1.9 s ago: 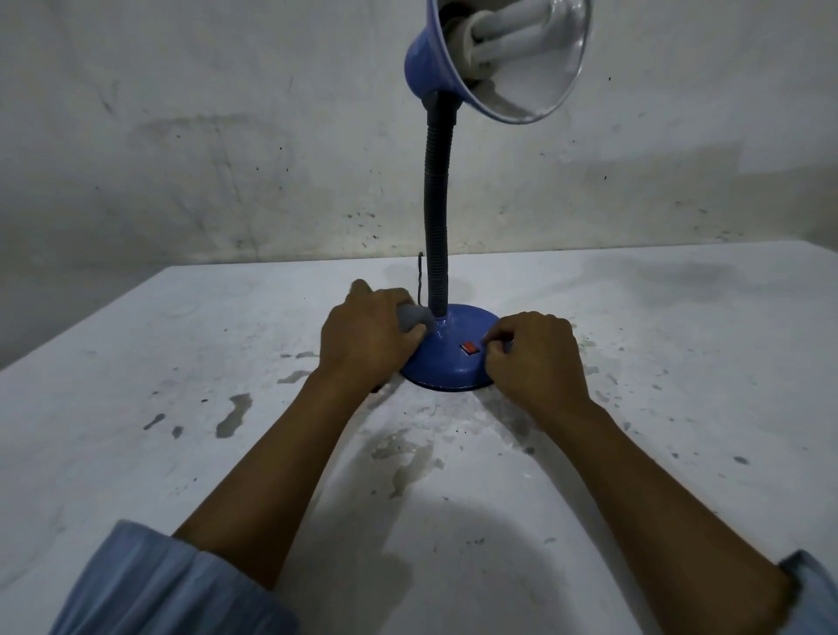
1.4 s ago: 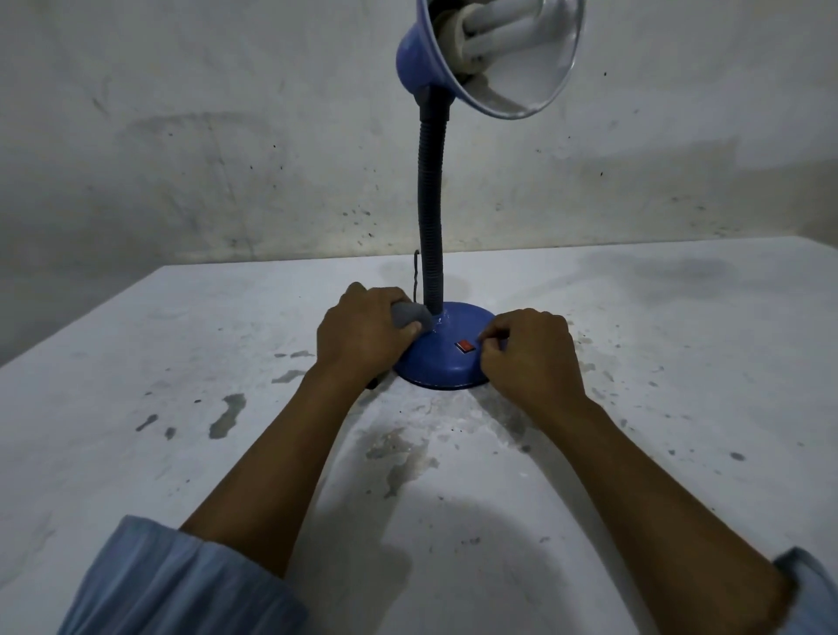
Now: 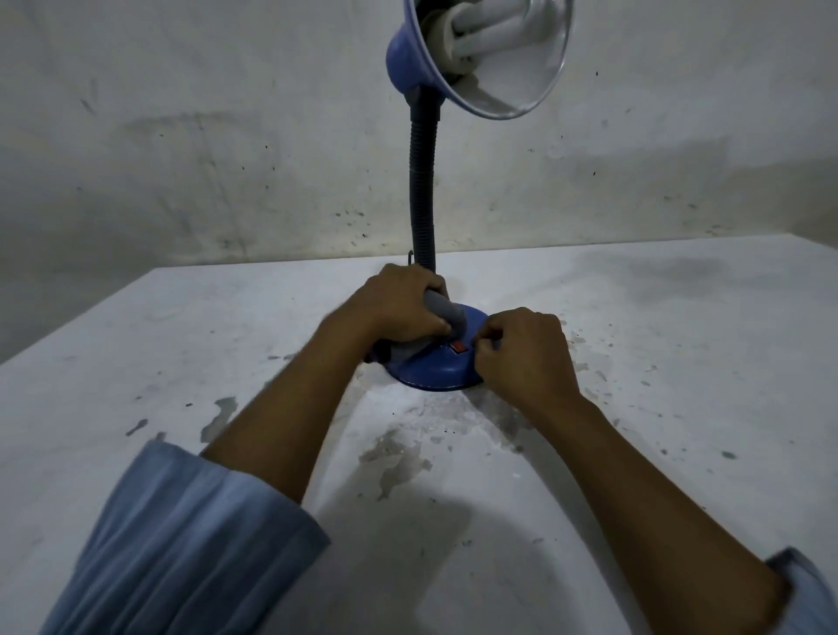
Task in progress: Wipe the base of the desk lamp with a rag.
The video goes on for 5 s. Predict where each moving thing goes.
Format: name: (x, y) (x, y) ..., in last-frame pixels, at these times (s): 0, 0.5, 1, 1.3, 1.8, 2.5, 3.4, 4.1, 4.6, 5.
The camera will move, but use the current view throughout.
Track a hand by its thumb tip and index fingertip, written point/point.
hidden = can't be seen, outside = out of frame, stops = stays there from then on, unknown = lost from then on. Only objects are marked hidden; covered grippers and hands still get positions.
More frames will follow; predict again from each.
gray rag with black trim: (432, 325) (431, 327) (413, 309) (422, 345) (437, 321) (421, 371) (463, 312) (492, 310) (486, 312) (507, 322)
left hand: (450, 326)/(444, 310) (449, 334)/(445, 314) (435, 322)/(427, 301) (442, 352)/(444, 325) (457, 335)/(453, 310) (455, 375)/(458, 347) (407, 259)/(416, 261) (406, 337)/(389, 305) (410, 341)/(393, 311) (413, 342)/(396, 313)
right hand: (485, 331)/(474, 336) (485, 333)/(476, 337) (482, 333)/(477, 332) (484, 334)/(474, 336) (508, 326)/(484, 329) (520, 321)/(491, 324) (458, 333)/(458, 276) (512, 337)/(483, 297) (510, 338)/(474, 299) (524, 328)/(500, 309)

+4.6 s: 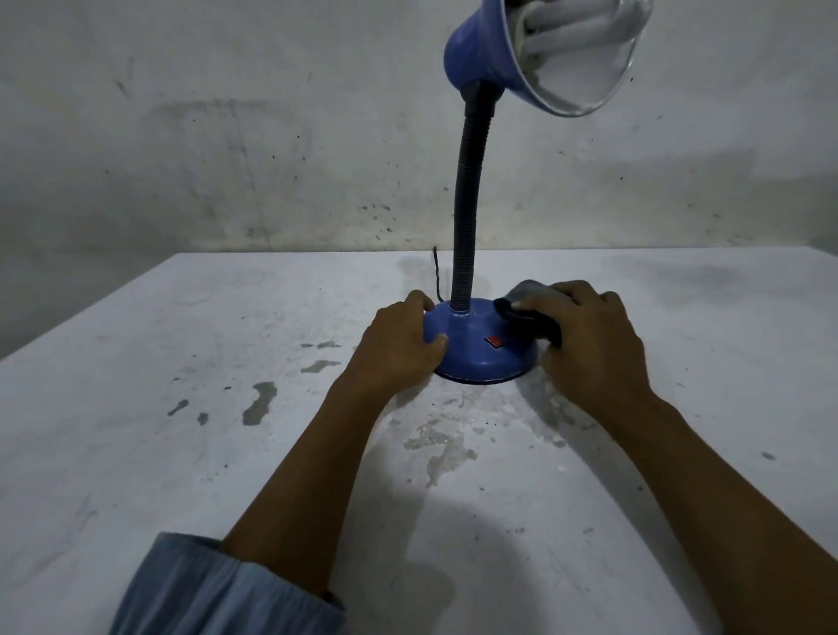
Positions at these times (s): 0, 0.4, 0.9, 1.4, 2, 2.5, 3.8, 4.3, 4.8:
gray rag with black trim: (528, 308) (548, 318) (548, 315) (532, 316) (446, 317) (494, 286) (400, 273) (497, 307) (513, 300)
left hand: (448, 334)/(430, 304) (451, 334)/(433, 305) (527, 357)/(447, 290) (512, 358)/(441, 309) (472, 357)/(409, 277) (474, 353)/(413, 284) (328, 264)/(323, 274) (380, 274)/(369, 274) (418, 290)/(407, 288)
right hand: (551, 334)/(517, 294) (566, 325)/(542, 306) (576, 333)/(540, 307) (565, 344)/(523, 304) (452, 323)/(435, 295) (509, 295)/(490, 271) (419, 299)/(402, 268) (516, 316)/(494, 307) (531, 311)/(522, 287)

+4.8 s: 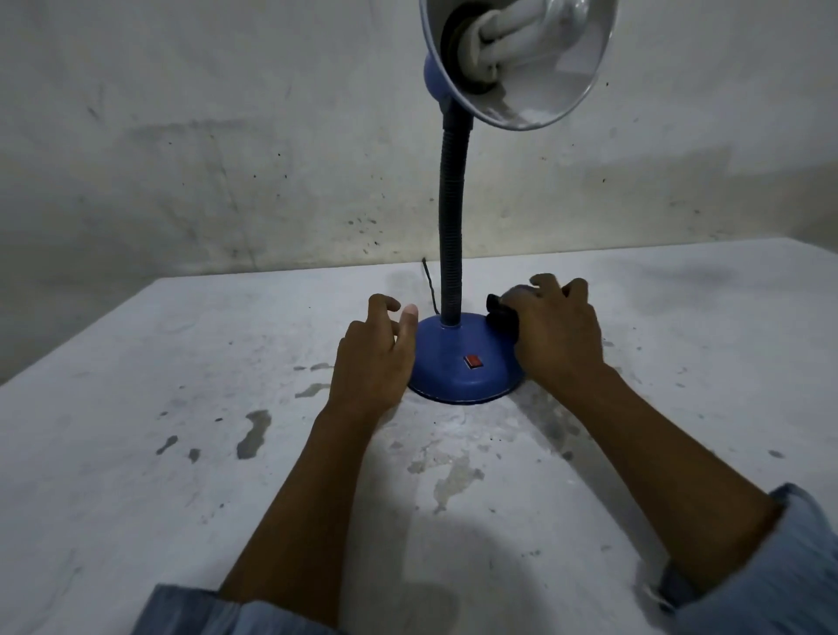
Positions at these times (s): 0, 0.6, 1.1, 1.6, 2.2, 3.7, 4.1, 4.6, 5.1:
gray rag with black trim: (508, 309) (408, 334) (428, 338) (480, 307) (399, 346) (463, 326) (396, 330) (519, 336) (539, 329)
left hand: (412, 306)/(400, 304) (359, 285)/(358, 294) (369, 287)/(364, 296) (392, 298)/(382, 300) (351, 279)/(362, 297) (384, 292)/(385, 302) (356, 285)/(363, 302) (396, 296)/(399, 305) (405, 298)/(403, 308)
right hand: (526, 319)/(516, 296) (428, 354)/(393, 328) (459, 348)/(417, 329) (500, 315)/(478, 294) (399, 341)/(399, 327) (485, 324)/(441, 319) (406, 344)/(395, 333) (543, 345)/(510, 331) (554, 333)/(533, 315)

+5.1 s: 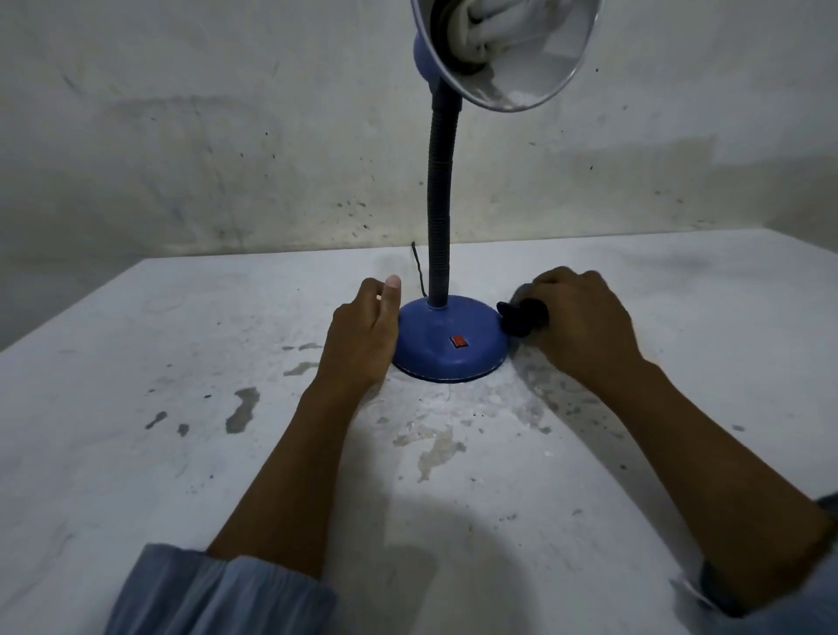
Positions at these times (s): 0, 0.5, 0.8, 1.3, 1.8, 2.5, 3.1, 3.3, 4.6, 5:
gray rag with black trim: (522, 312) (497, 332) (471, 320) (449, 320) (479, 322) (472, 330) (483, 303) (453, 323) (465, 325) (462, 331)
right hand: (537, 315)/(517, 298) (523, 330)/(482, 326) (482, 327)/(455, 302) (457, 324)/(440, 293) (480, 331)/(479, 313) (480, 337)/(459, 325) (497, 317)/(477, 297) (450, 338)/(443, 315) (473, 334)/(448, 314) (476, 344)/(446, 330)

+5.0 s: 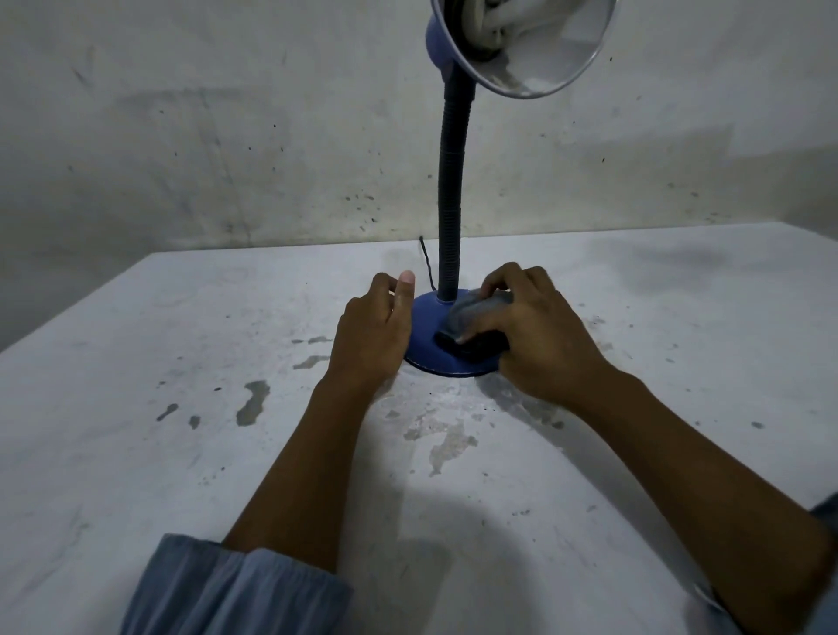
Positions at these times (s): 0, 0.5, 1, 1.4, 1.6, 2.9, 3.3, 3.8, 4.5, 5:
gray rag with black trim: (473, 325) (481, 319) (491, 317) (549, 288) (547, 291) (523, 297) (462, 271) (462, 296) (457, 301) (427, 306)
left hand: (406, 272)/(404, 292) (408, 273)/(406, 291) (474, 333)/(418, 284) (523, 338)/(435, 269) (522, 328)/(430, 267) (447, 329)/(386, 259) (424, 310)/(371, 263) (420, 308)/(372, 274) (417, 305)/(369, 274) (396, 289)/(368, 274)
right hand: (487, 338)/(456, 323) (493, 326)/(463, 306) (495, 325)/(475, 310) (570, 297)/(548, 276) (568, 299)/(548, 277) (540, 311)/(520, 279) (467, 276)/(454, 266) (461, 309)/(439, 289) (462, 302)/(442, 283) (436, 308)/(424, 290)

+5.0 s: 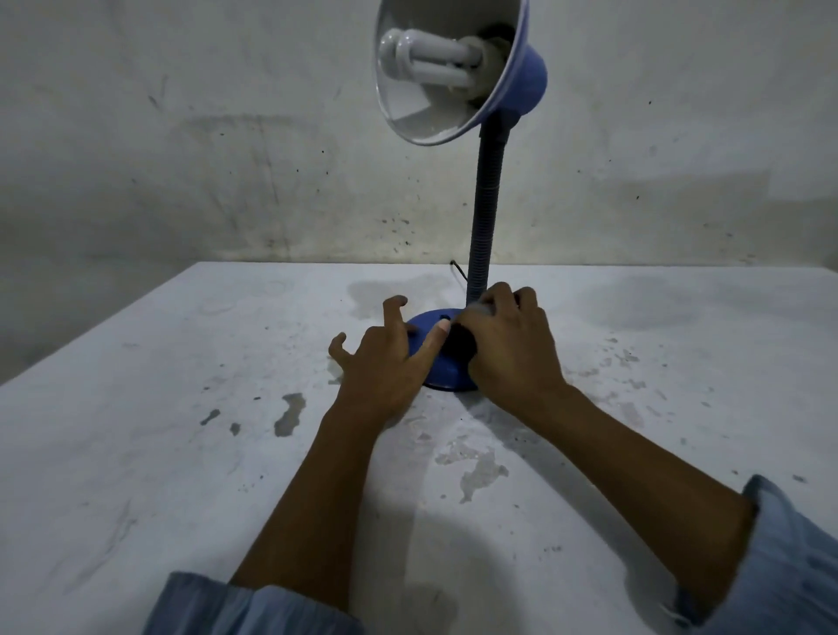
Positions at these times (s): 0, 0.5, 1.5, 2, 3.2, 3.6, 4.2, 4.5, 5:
blue gooseneck desk lamp: (484, 213) (488, 214) (489, 215) (507, 218) (529, 200) stops
gray rag with black trim: (463, 331) (499, 339) (537, 317) (563, 312) (534, 351) (545, 328) (515, 351) (521, 338) (542, 316)
left hand: (437, 314)/(408, 297) (420, 304)/(408, 297) (439, 308)/(414, 303) (488, 317)/(450, 320) (458, 309)/(468, 310) (521, 266)/(517, 321) (518, 316)/(490, 321) (534, 318)/(532, 310) (455, 327)/(446, 315)
right hand: (473, 334)/(461, 316) (510, 334)/(489, 317) (549, 331)/(529, 300) (568, 316)/(549, 296) (581, 267)/(548, 287) (554, 232)/(529, 240) (542, 299)/(521, 290) (494, 363)/(514, 274) (544, 335)/(535, 320)

